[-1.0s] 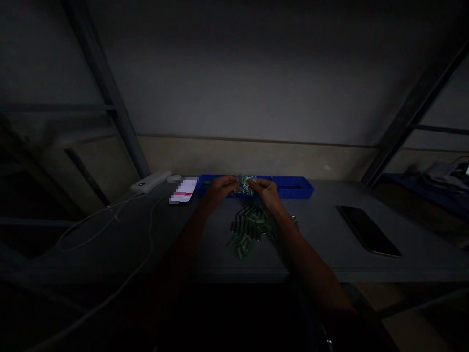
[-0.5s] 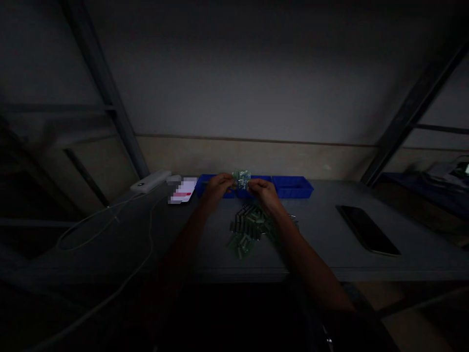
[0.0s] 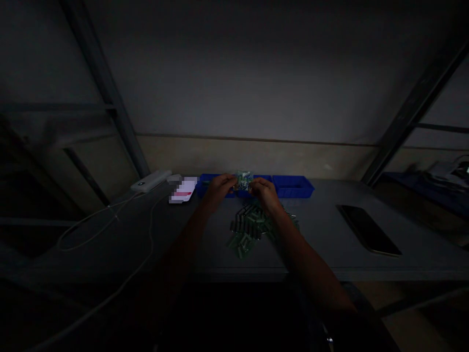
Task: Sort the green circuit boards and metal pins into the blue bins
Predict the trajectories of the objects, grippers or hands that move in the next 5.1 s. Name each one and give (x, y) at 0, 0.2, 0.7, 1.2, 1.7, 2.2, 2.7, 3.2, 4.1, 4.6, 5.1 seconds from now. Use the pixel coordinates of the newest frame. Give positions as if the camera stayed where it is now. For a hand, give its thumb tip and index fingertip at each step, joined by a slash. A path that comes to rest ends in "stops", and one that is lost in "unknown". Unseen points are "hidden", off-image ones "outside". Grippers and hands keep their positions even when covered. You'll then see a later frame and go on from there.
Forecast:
green circuit board: (244, 181) (244, 181) (246, 181) (245, 182) (243, 185) (228, 170) (239, 180) (229, 171) (229, 181) (218, 183) (218, 183)
green circuit board: hidden hidden hidden hidden hidden hidden hidden hidden (255, 198) (254, 193) (250, 187)
left hand: (237, 179)/(238, 181) (237, 181)/(238, 179) (240, 182)/(238, 181) (237, 174)/(238, 179) (242, 184)/(241, 187) (217, 169)/(215, 176) (225, 181)/(225, 180) (216, 173)/(217, 170) (220, 183)/(218, 183) (215, 184)/(219, 184) (242, 181)/(244, 175)
right hand: (252, 184)/(251, 185) (252, 184)/(252, 185) (257, 172)/(254, 185) (255, 174)/(253, 184) (249, 184)/(254, 174) (254, 180)/(256, 174) (254, 179)/(253, 177) (252, 179)/(250, 182) (253, 196)/(253, 193) (258, 189)/(253, 191) (257, 182)/(255, 183)

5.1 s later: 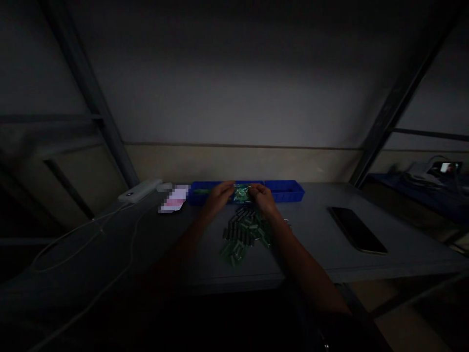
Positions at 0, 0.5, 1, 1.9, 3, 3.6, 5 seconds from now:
left hand: (234, 187)/(236, 182) (234, 199)/(238, 196) (234, 195)/(234, 196) (231, 189)/(227, 191) (231, 192)/(231, 192) (230, 190)/(228, 186) (231, 191)/(231, 190)
right hand: (248, 188)/(247, 189) (241, 193)/(238, 192) (240, 192)/(239, 189) (242, 191)/(240, 197) (240, 192)/(240, 192) (241, 191)/(244, 186) (241, 192)/(240, 191)

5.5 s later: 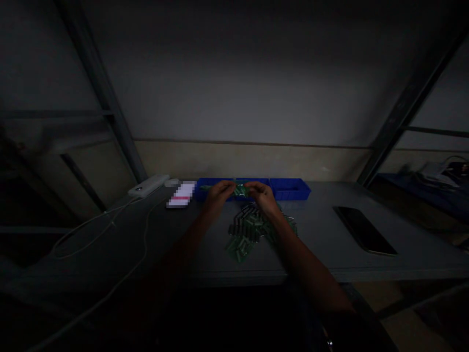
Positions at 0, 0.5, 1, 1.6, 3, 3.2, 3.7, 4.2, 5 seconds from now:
green circuit board: (240, 190) (242, 191) (239, 194) (239, 195) (215, 183) (217, 186) (212, 186) stops
green circuit board: hidden hidden hidden hidden hidden hidden (250, 219) (240, 198) (240, 189)
left hand: (235, 186)/(235, 185) (239, 189)/(239, 189) (237, 189)/(237, 189) (237, 189)/(237, 189) (213, 180)/(212, 178) (222, 186)/(222, 183) (254, 232)/(255, 222) (236, 191)/(236, 196) (239, 193)/(237, 189)
right hand: (250, 193)/(245, 187) (246, 186)/(245, 190) (244, 194)/(242, 190) (243, 194)/(242, 190) (266, 186)/(261, 190) (270, 185)/(263, 183) (263, 186)/(257, 186) (247, 189)/(245, 191) (242, 196)/(243, 192)

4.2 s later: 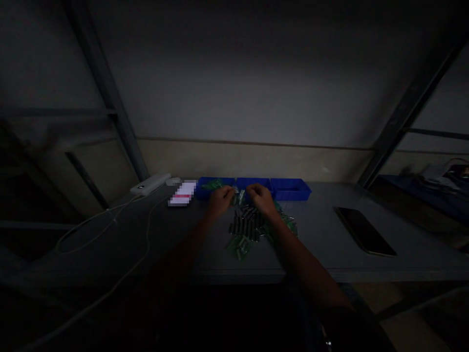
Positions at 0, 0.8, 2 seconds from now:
green circuit board: (240, 198) (240, 189) (239, 186)
left hand: (236, 190)/(237, 195) (240, 192)/(238, 189) (238, 190)/(235, 185)

